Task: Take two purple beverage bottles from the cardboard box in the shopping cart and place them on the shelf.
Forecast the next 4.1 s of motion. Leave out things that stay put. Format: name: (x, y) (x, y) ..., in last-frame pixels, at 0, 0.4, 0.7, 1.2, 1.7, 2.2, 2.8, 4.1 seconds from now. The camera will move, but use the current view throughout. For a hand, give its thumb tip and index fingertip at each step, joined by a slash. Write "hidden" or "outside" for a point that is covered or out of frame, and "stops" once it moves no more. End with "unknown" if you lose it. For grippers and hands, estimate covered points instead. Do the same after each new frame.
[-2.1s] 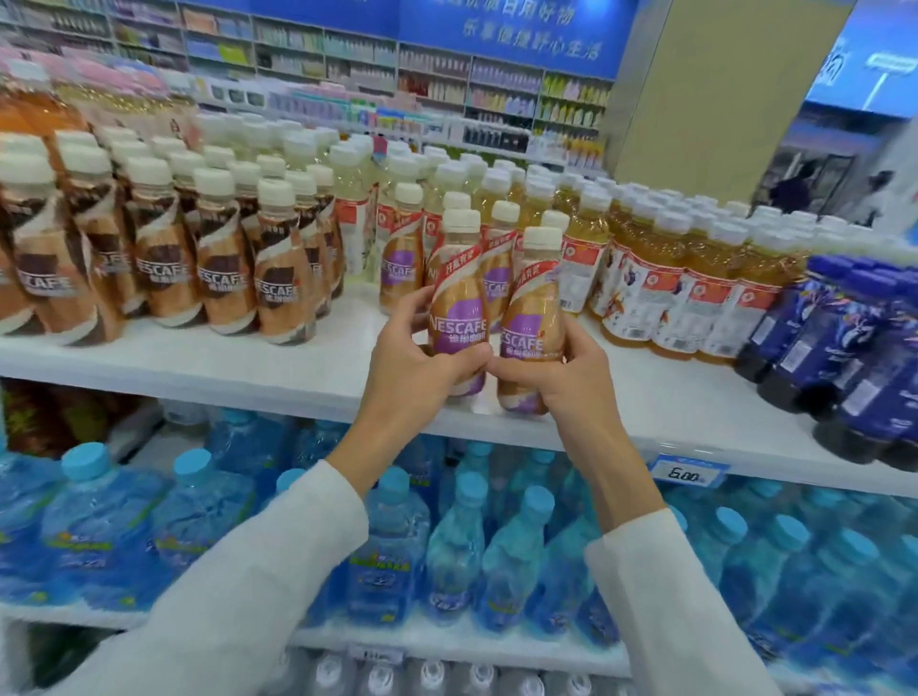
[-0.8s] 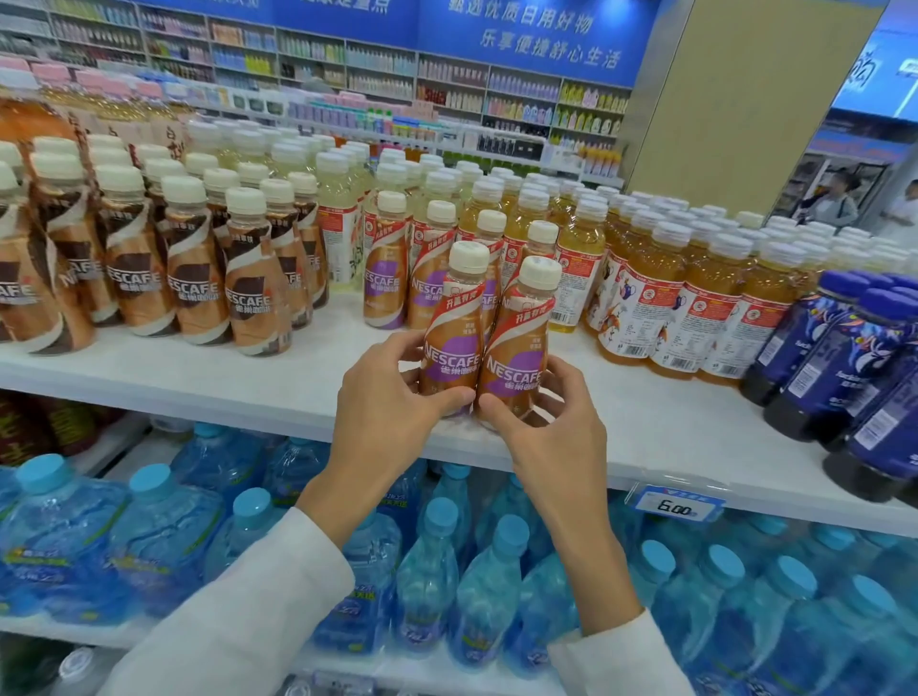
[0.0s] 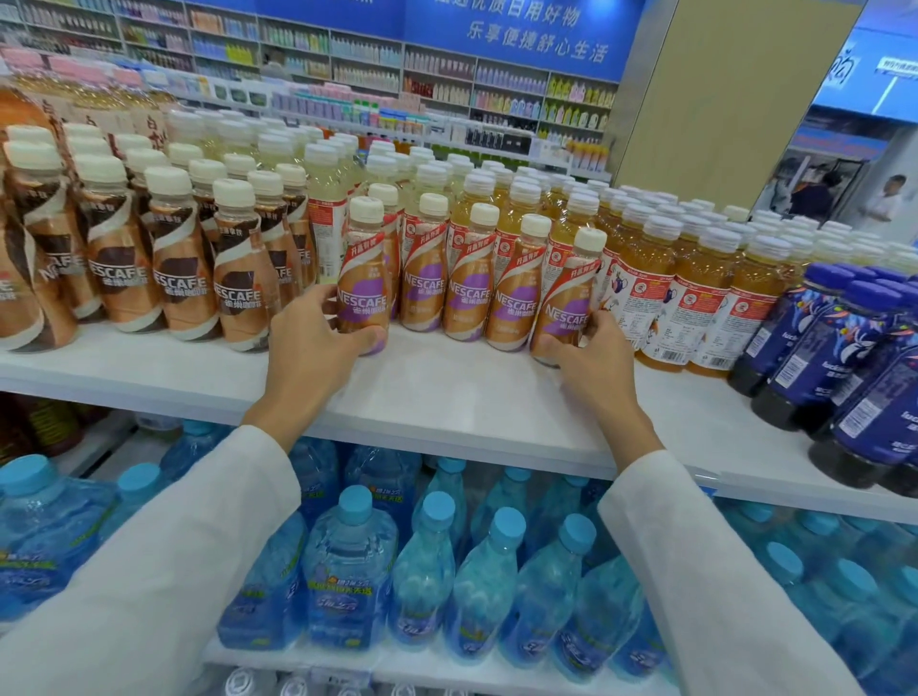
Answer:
left hand: (387, 325)/(342, 283) (384, 325)/(340, 283) (382, 319)/(340, 278) (380, 315)/(339, 271) (381, 316)/(340, 275) (377, 339)/(333, 302) (142, 569)/(118, 521) outside
right hand: (539, 333)/(577, 305) (537, 328)/(577, 301) (538, 328)/(579, 301) (538, 327)/(581, 299) (539, 328)/(582, 301) (545, 352)/(576, 324) (285, 546)/(315, 468) outside

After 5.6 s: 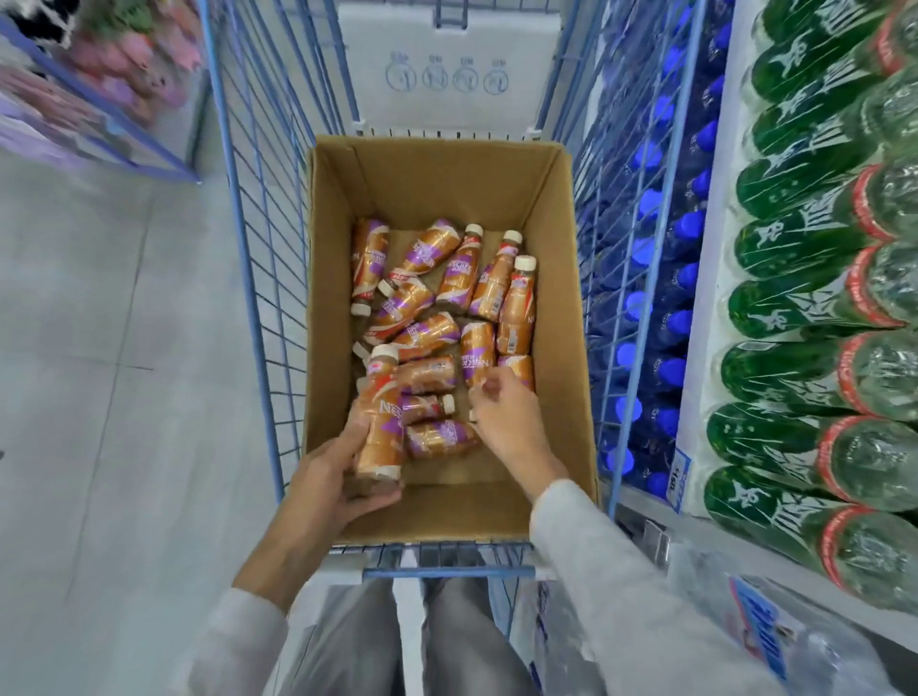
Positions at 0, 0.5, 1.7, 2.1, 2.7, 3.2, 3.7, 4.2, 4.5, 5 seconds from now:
purple-label Nescafe bottle: (380, 416) (298, 459) hidden hidden hidden hidden hidden hidden hidden hidden
left hand: (372, 425)/(386, 441) (311, 474)/(340, 471) unknown
right hand: (465, 386)/(473, 374) (425, 397)/(424, 353) unknown

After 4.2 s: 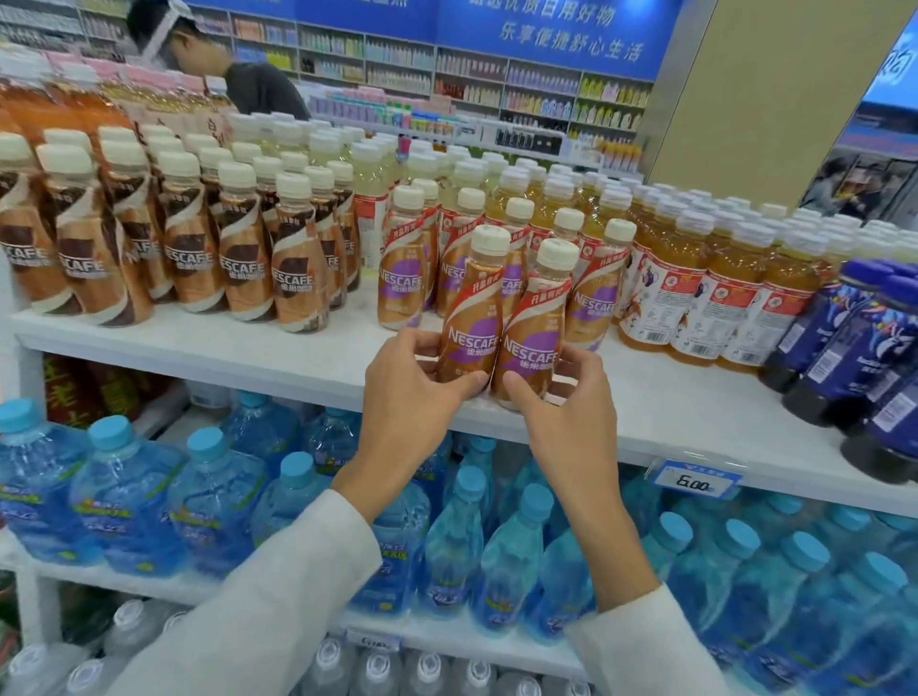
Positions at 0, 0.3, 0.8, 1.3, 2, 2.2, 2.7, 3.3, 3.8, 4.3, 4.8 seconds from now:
purple-label Nescafe bottle: (473, 311) (456, 284) (453, 272) (452, 270) (453, 269) (454, 267) (452, 266) (467, 277) stops
purple-label Nescafe bottle: (535, 326) (508, 296) (501, 283) (501, 280) (500, 279) (502, 276) (501, 277) (516, 280) stops
left hand: (489, 370)/(444, 335) (474, 336)/(431, 311) (464, 319)/(432, 304) (457, 314)/(430, 299) (458, 313)/(430, 300) (457, 313)/(428, 300) (463, 318)/(430, 307) (328, 469)/(316, 440) outside outside outside
right hand: (505, 367)/(550, 341) (484, 336)/(522, 317) (482, 322)/(517, 304) (482, 317)/(519, 300) (483, 315)/(519, 297) (484, 315)/(518, 298) (480, 325)/(514, 306) (419, 448)/(418, 414) outside outside outside

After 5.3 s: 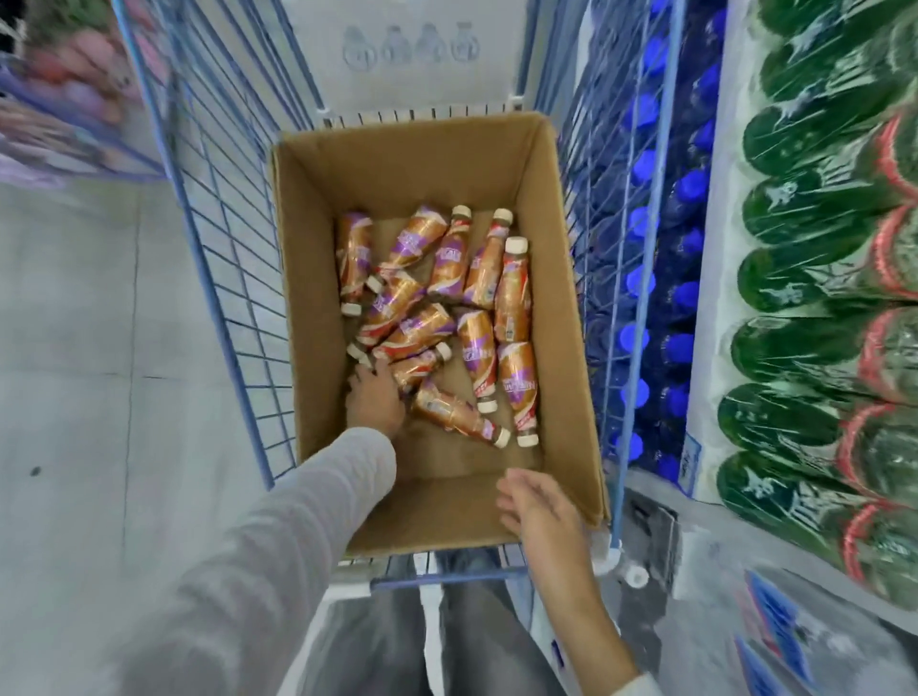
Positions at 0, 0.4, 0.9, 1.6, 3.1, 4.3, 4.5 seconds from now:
purple-label Nescafe bottle: (413, 369) (401, 375) (344, 400) (394, 528) hidden hidden hidden
purple-label Nescafe bottle: (456, 413) (456, 413) (451, 387) (582, 570) hidden hidden hidden
left hand: (399, 399)/(376, 360) (413, 387)/(387, 394) (345, 418)/(345, 410) (383, 613)/(404, 570) unknown
right hand: (510, 477)/(502, 472) (467, 425)/(460, 441) (440, 370)/(461, 389) (526, 618)/(541, 526) unknown

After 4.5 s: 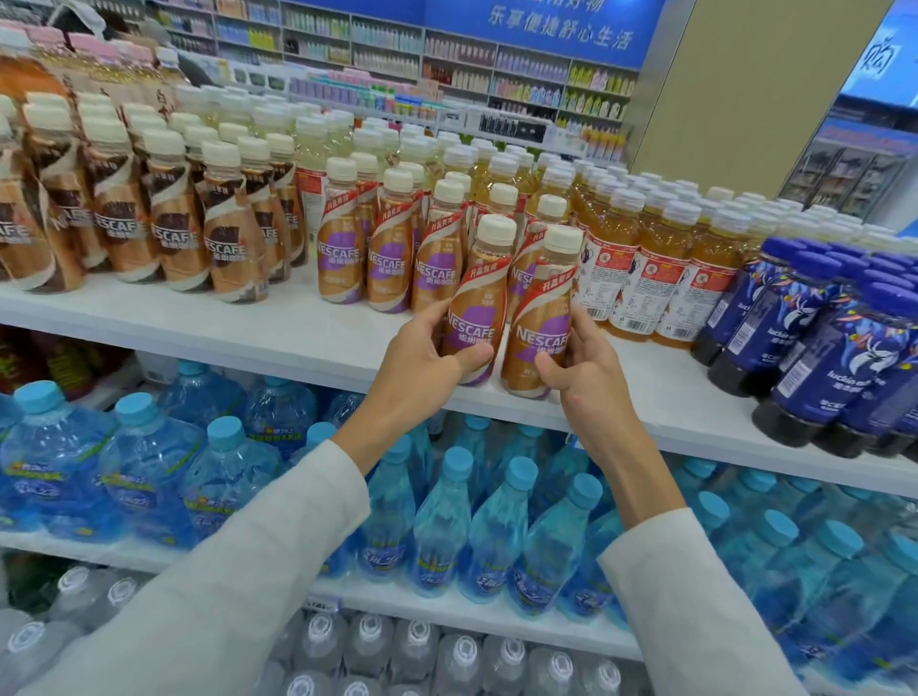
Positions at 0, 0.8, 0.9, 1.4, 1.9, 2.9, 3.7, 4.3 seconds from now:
purple-label Nescafe bottle: (476, 301) (488, 295) (487, 284) (490, 267) (490, 264) (491, 264) (477, 274) hidden
purple-label Nescafe bottle: (542, 313) (545, 309) (543, 297) (537, 279) (537, 277) (538, 275) (527, 287) hidden
left hand: (492, 345)/(470, 303) (501, 346)/(456, 303) (502, 335)/(458, 298) (495, 310)/(462, 288) (491, 306)/(460, 296) (494, 307)/(462, 300) (183, 527)/(166, 500) outside
right hand: (534, 363)/(552, 303) (512, 355)/(552, 325) (511, 344)/(549, 316) (510, 322)/(549, 296) (511, 319)/(550, 293) (508, 320)/(548, 296) (267, 511)/(286, 455) outside

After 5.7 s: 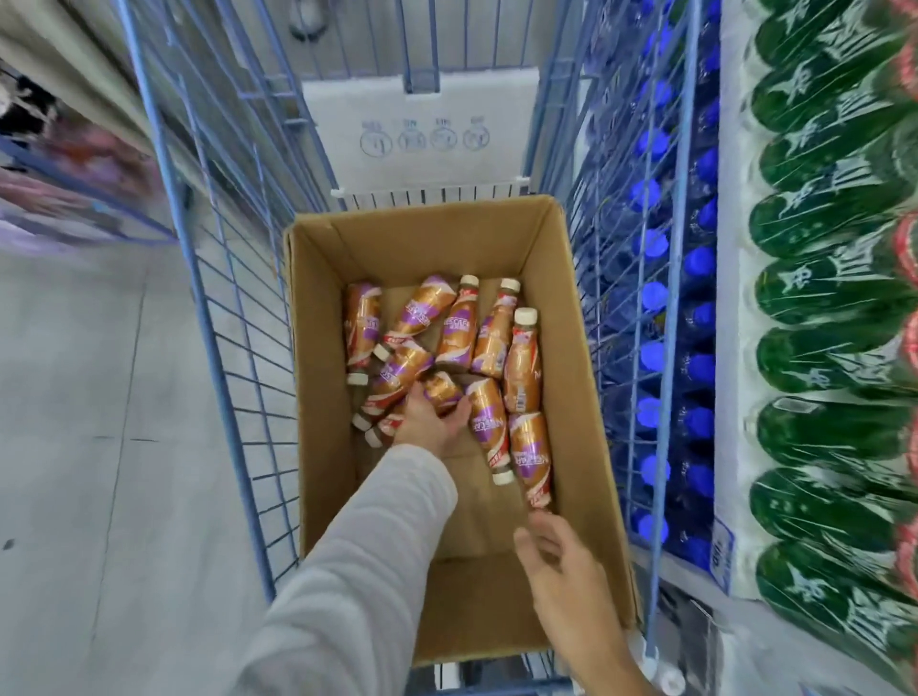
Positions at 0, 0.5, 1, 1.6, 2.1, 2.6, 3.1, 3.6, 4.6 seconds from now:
purple-label Nescafe bottle: (423, 402) (422, 439) (370, 467) (350, 475) (418, 671) hidden hidden hidden hidden
purple-label Nescafe bottle: (488, 423) (488, 423) (485, 408) (461, 446) (553, 525) outside hidden hidden hidden
left hand: (451, 370)/(415, 390) (439, 424)/(444, 438) (396, 483)/(379, 474) (384, 493)/(374, 477) (477, 657)/(460, 553) unknown
right hand: (518, 522)/(523, 509) (519, 477)/(514, 475) (487, 388)/(486, 414) (468, 425)/(460, 437) (510, 646)/(516, 550) unknown

